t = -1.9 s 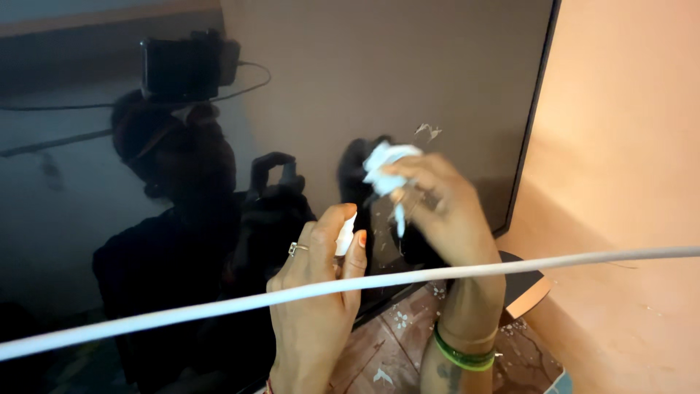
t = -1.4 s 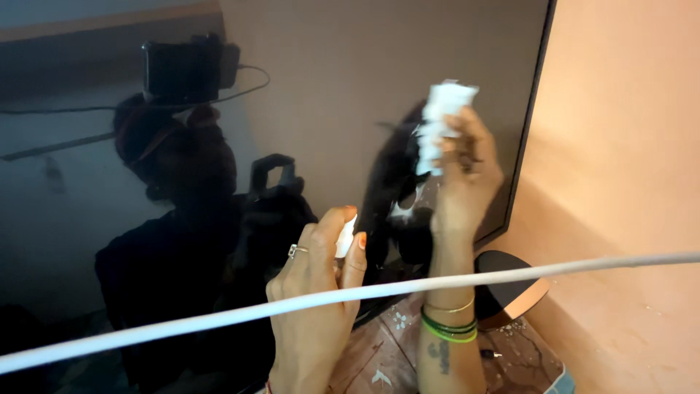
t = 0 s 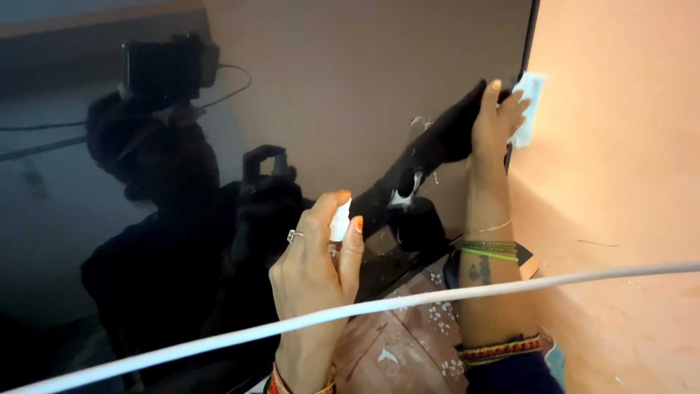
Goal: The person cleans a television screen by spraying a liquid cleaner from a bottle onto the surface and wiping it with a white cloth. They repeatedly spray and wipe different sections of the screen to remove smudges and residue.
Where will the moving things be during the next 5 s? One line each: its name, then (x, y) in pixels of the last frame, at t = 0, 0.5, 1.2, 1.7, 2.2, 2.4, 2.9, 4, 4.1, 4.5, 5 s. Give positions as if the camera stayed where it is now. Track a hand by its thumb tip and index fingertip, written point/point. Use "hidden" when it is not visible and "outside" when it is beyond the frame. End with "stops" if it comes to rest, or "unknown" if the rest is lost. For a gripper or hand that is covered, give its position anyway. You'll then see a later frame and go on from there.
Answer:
white cloth: (529, 103) (367, 189) (451, 183) (392, 219) (463, 193) (476, 199) (503, 153) (471, 218) (460, 227) (392, 274) (430, 244)
left hand: (357, 221)/(336, 197) (356, 216)/(334, 192) (355, 219)/(332, 193) (363, 221)/(345, 193) (365, 222)/(350, 194) (363, 223)/(346, 195) (365, 221)/(348, 193) (368, 225)/(350, 195) (368, 224)/(349, 195) (359, 221)/(341, 194) (351, 220)/(332, 193)
right hand: (494, 85)/(519, 92) (368, 213)/(379, 190) (454, 193)/(461, 173) (402, 241)/(405, 213) (463, 198)/(466, 187) (474, 196)/(480, 189) (495, 163)/(507, 151) (478, 205)/(485, 195) (466, 213)/(475, 203) (404, 290)/(402, 264) (415, 286)/(430, 243)

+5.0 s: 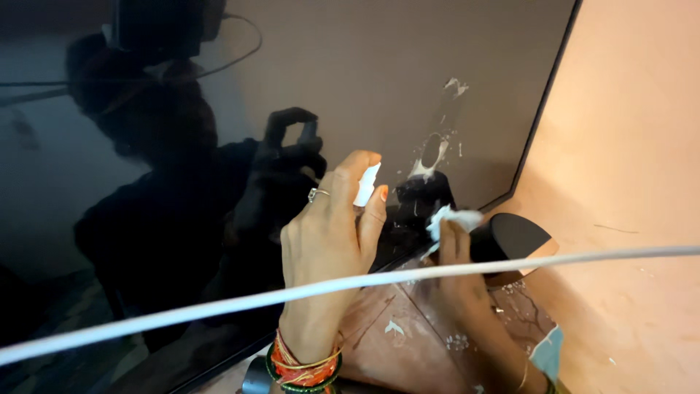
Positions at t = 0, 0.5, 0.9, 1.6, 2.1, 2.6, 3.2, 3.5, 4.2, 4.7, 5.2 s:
white cloth: (446, 220) (384, 254) (382, 277) (379, 213) (456, 146) (413, 142) (348, 137) (352, 139) (312, 138) (448, 90) (331, 169)
small clear spray bottle with white nozzle: (363, 197) (363, 196) (360, 196) (352, 197) (338, 202) (322, 200) (286, 201) (280, 203) (280, 194) (280, 198) (285, 200)
left hand: (384, 187)/(365, 156) (383, 188)/(366, 157) (381, 188)/(364, 157) (372, 192)/(356, 160) (360, 194)/(339, 161) (346, 184)/(320, 152) (308, 185)/(279, 155) (299, 183)/(272, 155) (304, 185)/(267, 143) (299, 185)/(268, 151) (308, 191)/(281, 155)
right hand: (427, 262)/(446, 218) (368, 300)/(359, 284) (377, 281)/(382, 262) (372, 242)/(383, 209) (448, 157)/(455, 139) (336, 216)/(337, 204) (360, 167)/(359, 145) (369, 164)/(364, 133) (319, 190)/(313, 157) (431, 129)/(449, 89) (343, 194)/(340, 165)

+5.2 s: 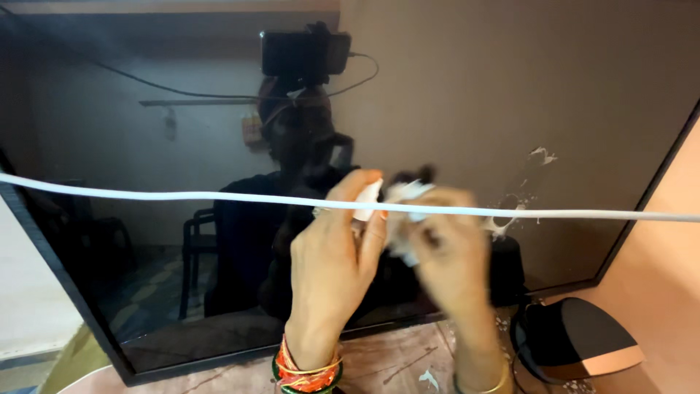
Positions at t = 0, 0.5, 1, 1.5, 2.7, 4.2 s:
white cloth: (406, 201) (445, 183) (517, 165) (402, 273) (507, 152) (416, 157)
right hand: (411, 226)/(414, 199) (448, 210)/(458, 178) (488, 198)/(519, 166) (389, 253)/(403, 217) (482, 192)/(512, 156) (389, 216)/(392, 174)

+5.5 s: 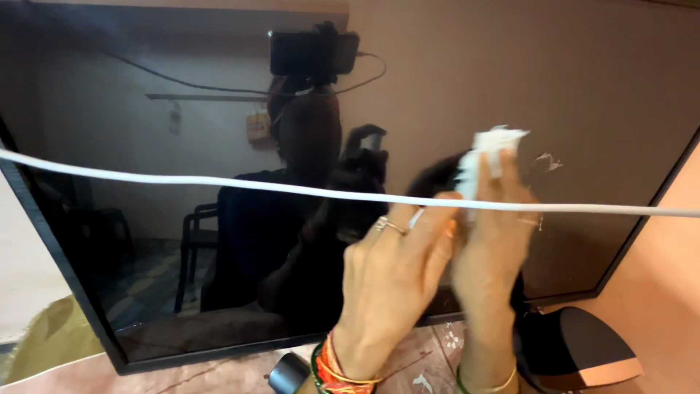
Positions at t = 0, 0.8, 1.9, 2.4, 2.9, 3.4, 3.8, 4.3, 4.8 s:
white cloth: (485, 159) (521, 176) (382, 167) (528, 196) (427, 184) (434, 153) (486, 139) (418, 139) (597, 150)
small clear spray bottle with white nozzle: (417, 219) (386, 216) (420, 226) (418, 221) (406, 219) (391, 219) (416, 223) (393, 219) (396, 220)
left hand: (446, 227)/(451, 190) (405, 203)/(384, 167) (435, 218)/(427, 183) (435, 214)/(429, 183) (426, 210)/(417, 179) (416, 204)/(400, 172) (435, 215)/(426, 183) (414, 205)/(399, 173) (419, 207)/(401, 178)
right hand: (455, 203)/(486, 161) (496, 196)/(526, 164) (411, 219)/(403, 183) (522, 207)/(539, 190) (427, 242)/(423, 207) (428, 218)/(435, 179) (472, 202)/(488, 160) (414, 211)/(427, 169) (524, 188)/(581, 160)

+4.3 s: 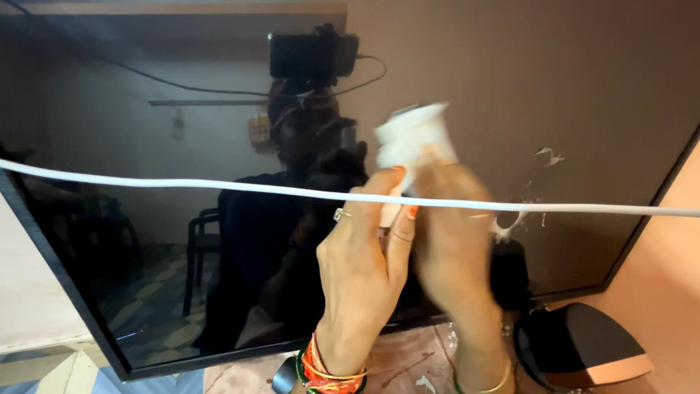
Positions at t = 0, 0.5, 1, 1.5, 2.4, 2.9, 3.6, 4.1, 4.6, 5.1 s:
white cloth: (413, 137) (597, 141) (378, 148) (579, 129) (582, 128) (422, 131) (408, 139) (510, 143) (528, 131) (342, 164)
small clear spray bottle with white nozzle: (388, 219) (392, 220) (374, 216) (383, 219) (388, 218) (384, 216) (375, 216) (284, 208) (306, 209) (320, 214)
left hand: (409, 204)/(392, 173) (415, 206)/(396, 177) (398, 203)/(374, 171) (406, 203)/(389, 171) (410, 204)/(393, 169) (406, 202)/(387, 169) (399, 201)/(380, 171) (312, 180)/(268, 161) (334, 186)/(301, 163) (340, 192)/(311, 166)
right hand: (412, 209)/(424, 167) (524, 183)/(581, 152) (378, 219)/(392, 167) (499, 178)/(568, 141) (497, 179)/(566, 139) (405, 209)/(423, 155) (420, 202)/(417, 169) (484, 187)/(505, 152) (491, 185)/(514, 148) (359, 230)/(354, 198)

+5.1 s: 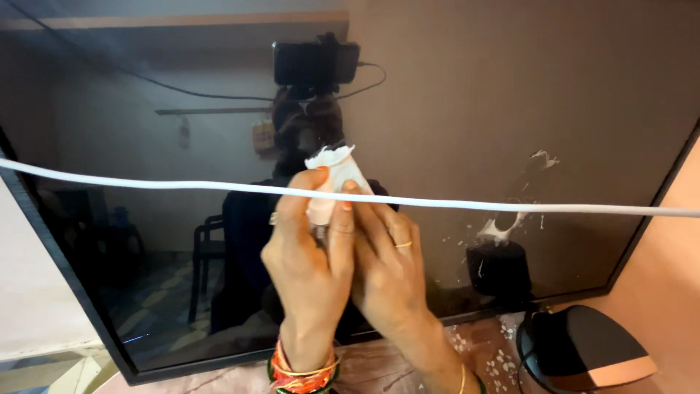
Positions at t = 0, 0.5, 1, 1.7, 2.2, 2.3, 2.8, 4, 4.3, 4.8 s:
white cloth: (341, 171) (385, 156) (360, 167) (352, 183) (227, 195) (254, 169) (212, 157) (312, 219) (302, 220) (241, 226)
small clear spray bottle with white nozzle: (319, 219) (349, 219) (345, 217) (365, 233) (443, 213) (452, 211) (443, 223) (439, 242) (452, 236) (440, 232)
left hand: (339, 197)/(310, 172) (370, 200)/(347, 168) (364, 199)/(337, 163) (337, 236)/(345, 195) (237, 206)/(198, 168) (284, 204)/(233, 160) (271, 186)/(188, 157) (378, 245)/(337, 211) (369, 240)/(347, 200) (332, 234)/(267, 204)
right hand: (358, 234)/(353, 203) (388, 227)/(388, 196) (364, 258)/(371, 195) (356, 259)/(374, 204) (437, 230)/(447, 184) (444, 231)/(451, 178) (443, 214)/(436, 173) (412, 223)/(443, 165) (419, 217)/(459, 164) (407, 224)/(436, 163)

